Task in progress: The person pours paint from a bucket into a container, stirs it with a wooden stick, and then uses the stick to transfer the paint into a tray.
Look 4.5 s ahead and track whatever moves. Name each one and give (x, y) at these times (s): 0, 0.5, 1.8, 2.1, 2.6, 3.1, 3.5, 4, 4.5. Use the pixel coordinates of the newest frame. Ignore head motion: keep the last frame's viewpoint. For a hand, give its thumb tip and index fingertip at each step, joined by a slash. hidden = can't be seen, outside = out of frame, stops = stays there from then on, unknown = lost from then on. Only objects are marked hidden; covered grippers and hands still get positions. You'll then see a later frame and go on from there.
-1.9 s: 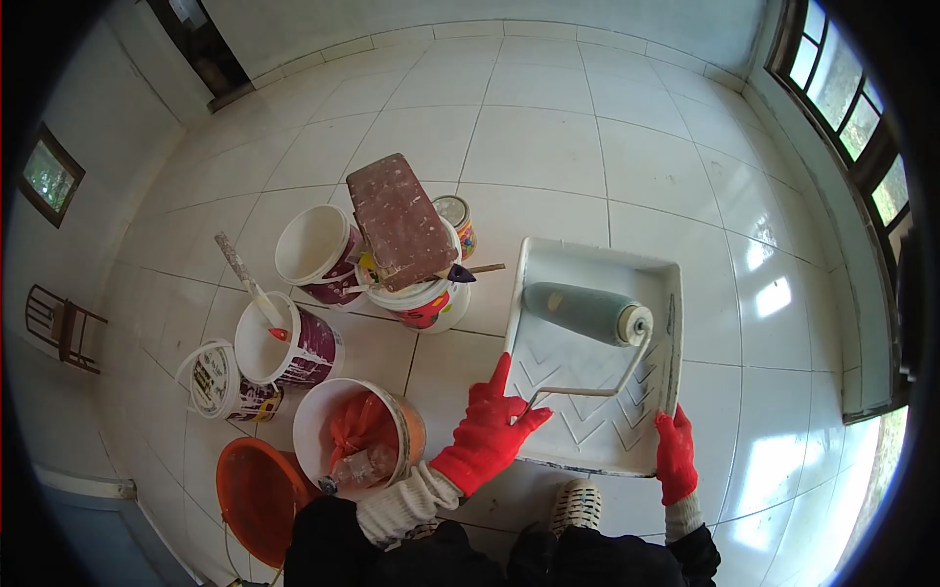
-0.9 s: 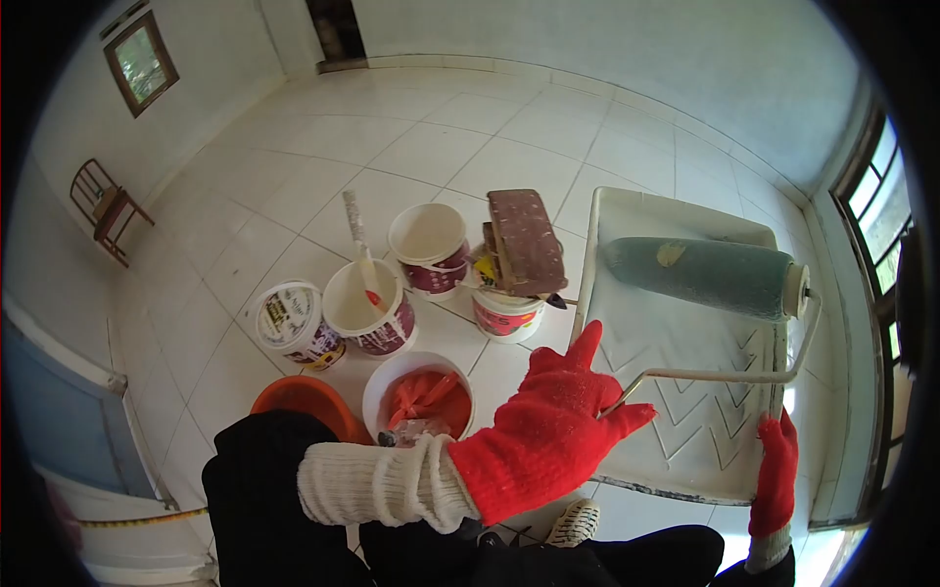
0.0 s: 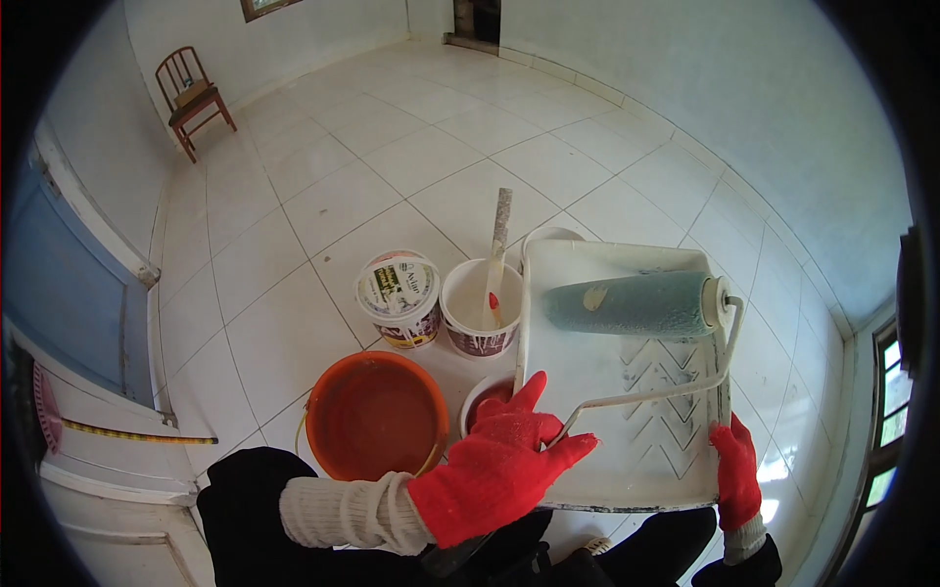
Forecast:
white paint tray: (624, 376) (581, 350) (587, 337) (592, 316) (587, 278) (562, 264) (524, 261) (525, 265) (530, 265)
blue paint roller: (632, 305) (559, 279) (539, 271) (526, 265) (501, 255) (483, 260) (462, 263) stops
left hand: (586, 461)/(553, 462) (546, 397)/(528, 421) (533, 378)/(522, 408) (530, 368)/(524, 402) (524, 347)/(531, 383) (529, 351)/(539, 394) (523, 349)/(533, 388) (526, 351)/(541, 379) (514, 338)/(532, 367)
right hand: (719, 422)/(704, 405) (686, 388)/(673, 380) (688, 321)/(677, 321) (685, 280)/(678, 284) (643, 196)/(655, 208) (556, 155)/(586, 142) (526, 116)/(528, 124) (514, 152)/(524, 151) unknown

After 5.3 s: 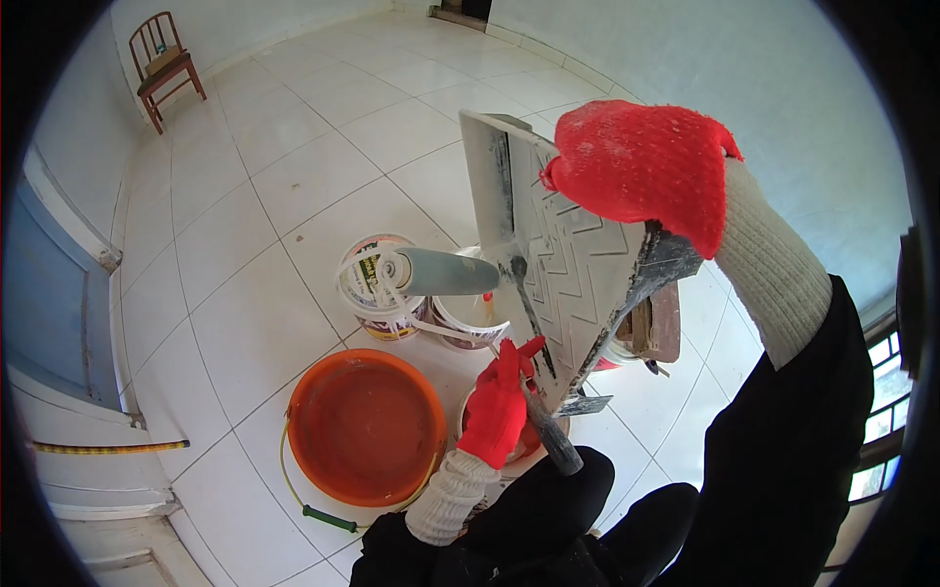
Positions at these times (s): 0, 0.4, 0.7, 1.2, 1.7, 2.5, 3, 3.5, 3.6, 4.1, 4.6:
white paint tray: (566, 257) (576, 254) (592, 261) (617, 286) (611, 312) (718, 371) (646, 469) (605, 464) (602, 462) (595, 460) (590, 463)
blue paint roller: (438, 273) (434, 268) (435, 264) (438, 234) (487, 199) (736, 297) (659, 438) (639, 438) stops
left hand: (505, 339)/(528, 374) (494, 335)/(513, 367) (489, 331)/(509, 365) (496, 312)/(504, 352) (551, 299)/(534, 342) (741, 380)/(734, 381) (653, 483)/(643, 478) (598, 493)/(583, 486) (562, 478)/(545, 482) (530, 474)/(520, 466) (499, 473)/(501, 457)

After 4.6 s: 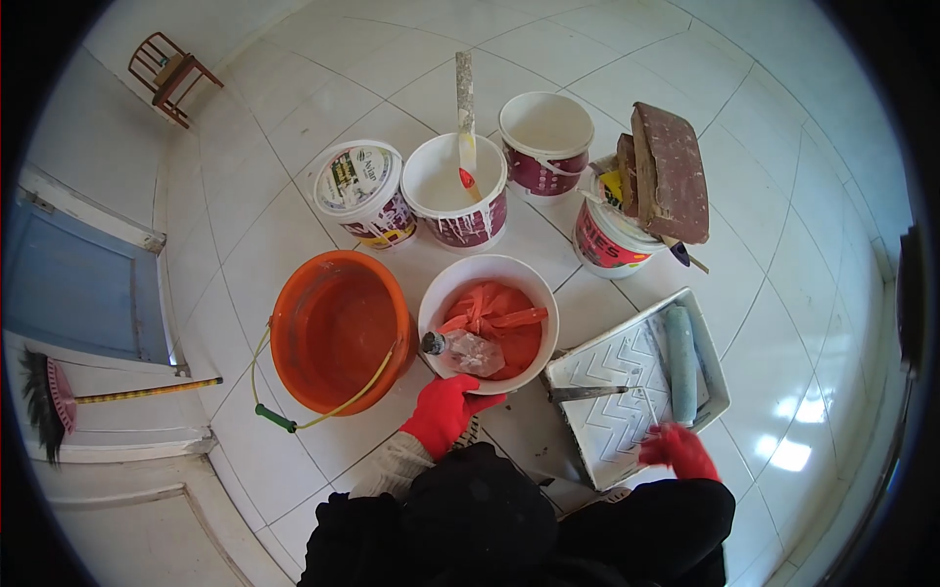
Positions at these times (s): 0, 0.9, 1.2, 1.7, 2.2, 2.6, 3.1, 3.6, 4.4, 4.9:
bucket holding red bag and bottle: (489, 323) (456, 94) (393, 46) (425, 107) stops
Avian paint bucket: (366, 192) (366, 192) (366, 192) (363, 186) (361, 184) (355, 177) (355, 177) (355, 177) (371, 192) (458, 231)
Avian paint bucket lid: (357, 179) (357, 179) (357, 179) (357, 179) (357, 179) (357, 179) (357, 179) (357, 179) (371, 185) (455, 227)
purple and white bucket with paint drips: (455, 189) (455, 189) (455, 189) (455, 189) (455, 189) (455, 189) (477, 162) (496, 150) stops
empty purple and white bucket: (546, 141) (546, 141) (546, 141) (546, 141) (546, 141) (546, 141) (551, 116) (558, 105) stops
left hand: (477, 390)/(484, 371) (245, 186)/(260, 158) (303, 191)/(286, 186) (327, 195)/(331, 196) (326, 193)/(330, 194) (363, 200)/(369, 211) (449, 178)/(463, 176) (422, 182)/(422, 170) (339, 169)/(336, 190) (419, 202)/(397, 222)
right hand: (658, 428)/(647, 432) (531, 92)/(507, 123) (400, 47)/(398, 64) (418, 108)/(413, 114) (405, 103)/(420, 96) (547, 143)/(542, 156) (559, 123)/(555, 129) (475, 136)/(480, 114) (398, 176)/(413, 183) (498, 224)/(509, 231)

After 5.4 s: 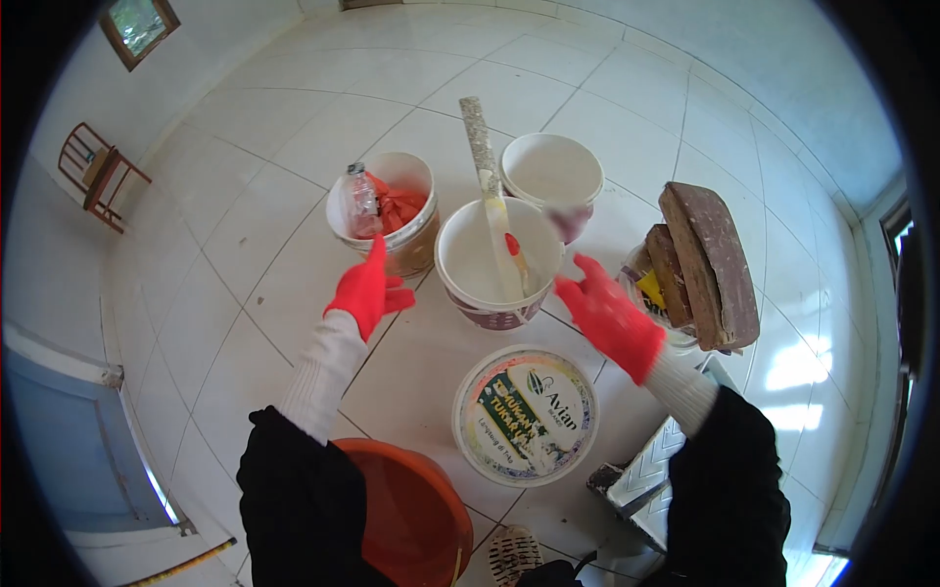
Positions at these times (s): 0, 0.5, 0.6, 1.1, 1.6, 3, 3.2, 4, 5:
white paint tray: (654, 473) (654, 473) (654, 473) (654, 473) (654, 473) (654, 473) (654, 473) (687, 460) (645, 500)
bucket holding red bag and bottle: (383, 210) (388, 208) (389, 211) (414, 226) (415, 236) stops
purple and white bucket with paint drips: (498, 261) (516, 278) (516, 279) (511, 279) (517, 283) (534, 284) stops
wooden stirring stick: (491, 194) (491, 194) (491, 194) (491, 194) (510, 210) (625, 304) (600, 317) stops
orange bucket: (404, 514) (404, 514) (404, 514) (404, 514) (404, 514) (404, 514) (374, 512) (321, 424) (319, 423)
pink-labelled white bucket stacked with tools: (654, 301) (654, 301) (654, 301) (654, 301) (654, 301) (654, 301) (659, 340) (644, 329) (644, 329)
left hand: (388, 239)/(392, 264) (385, 232)/(394, 238) (388, 242)/(395, 243) (409, 257)/(417, 271) (472, 300)/(468, 300) outside/(427, 575) (410, 570)/(403, 554) (331, 493)/(326, 475) (538, 502)/(528, 487)
right hand: (563, 284)/(574, 272) (562, 289)/(570, 296) (562, 294)/(569, 300) (532, 247)/(546, 227) (509, 223)/(516, 220) (670, 363)/(665, 322) (758, 393)/(742, 373) (753, 433)/(765, 425) (715, 484)/(729, 464)

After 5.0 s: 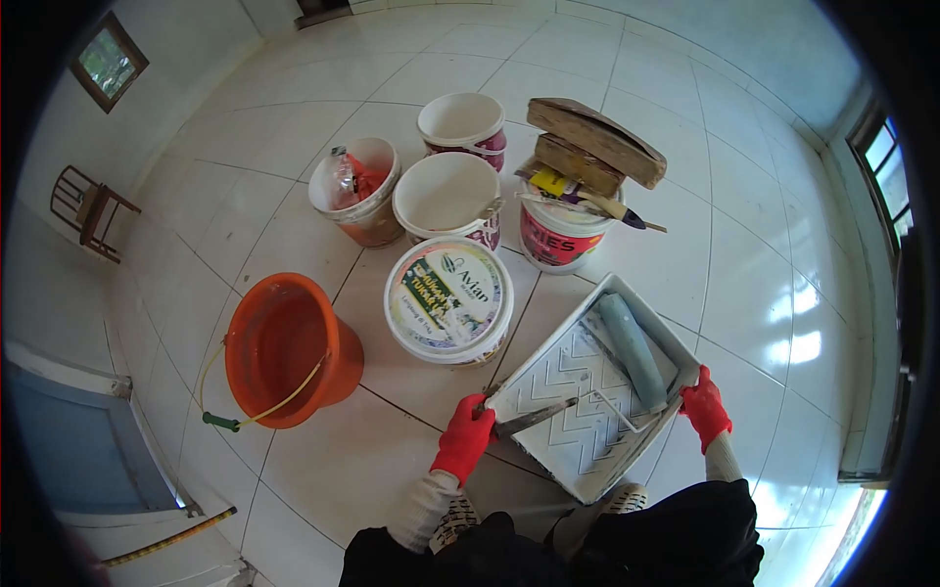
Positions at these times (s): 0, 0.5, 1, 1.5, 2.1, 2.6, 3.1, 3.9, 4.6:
white paint tray: (595, 386) (507, 380) (507, 380) (507, 380) (507, 380) (507, 380) (566, 376) (567, 394) (561, 402)
blue paint roller: (633, 351) (633, 351) (633, 351) (633, 351) (633, 351) (633, 351) (633, 351) (604, 359) (607, 353)
Avian paint bucket lid: (448, 296) (449, 294) (444, 291) (402, 428) (358, 474) stops
wooden stirring stick: (489, 210) (489, 210) (489, 210) (489, 210) (490, 202) (465, 174) (535, 178) (580, 171) (547, 179)
left hand: (490, 406)/(481, 395) (386, 321)/(391, 306) (395, 332)/(388, 313) (354, 428)/(374, 409) (328, 494)/(326, 480) (330, 502)/(323, 496) (490, 391)/(479, 375) (524, 451)/(503, 444) (541, 473)/(526, 469)
right hand: (688, 383)/(701, 362) (507, 301)/(506, 282) (474, 281)/(476, 265) (458, 423)/(424, 413) (464, 196)/(479, 166) (438, 154)/(437, 155) (506, 170)/(502, 167) (643, 150)/(606, 145) (567, 154)/(554, 154)

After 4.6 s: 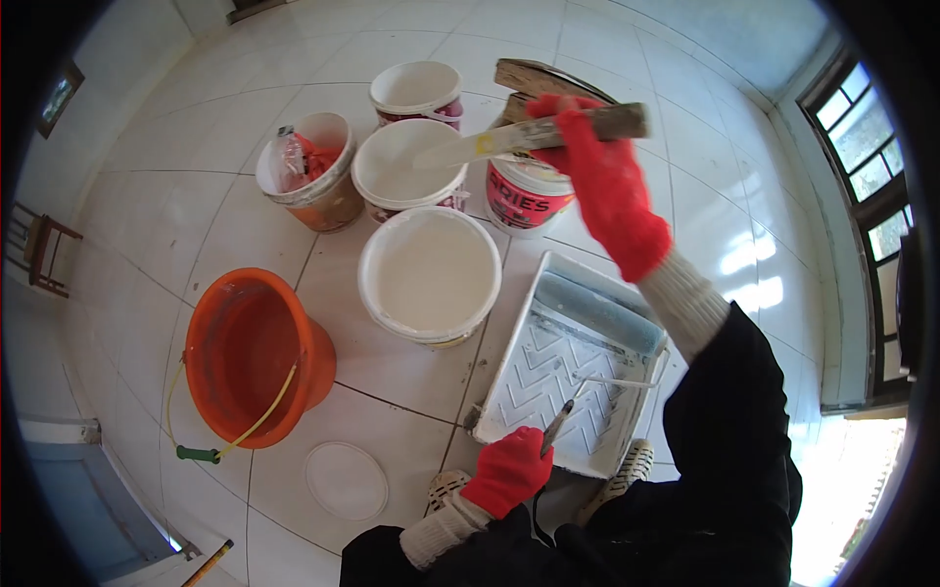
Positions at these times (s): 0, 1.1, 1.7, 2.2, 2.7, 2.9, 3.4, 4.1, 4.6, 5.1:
white paint tray: (573, 367) (589, 364) (583, 359) (583, 347) (568, 350) stops
blue paint roller: (598, 313) (571, 398) (576, 377) stops
Avian paint bucket: (429, 276) (429, 276) (429, 276) (429, 276) (429, 275) (432, 284) (432, 299) stops
wooden stirring stick: (529, 135) (483, 154) (483, 154) (483, 154) (477, 157) (455, 155) (450, 150) (480, 140) (593, 170) (520, 289)
left hand: (552, 446)/(536, 444) (521, 518)/(495, 519) (493, 415)/(477, 405) (498, 406)/(482, 405) (407, 314)/(369, 291) (408, 327)/(376, 299) (401, 340)/(370, 307) (402, 334)/(372, 308) (399, 330)/(370, 310) (380, 308)/(351, 293)
right hand: (570, 101)/(549, 104) (603, 282)/(585, 273) (643, 383)/(640, 370) (652, 361)/(648, 345) (480, 148)/(486, 140) (449, 142)/(447, 142) (440, 140)/(437, 147) (504, 115)/(490, 104) (741, 136)/(709, 113) (557, 272)/(535, 240)

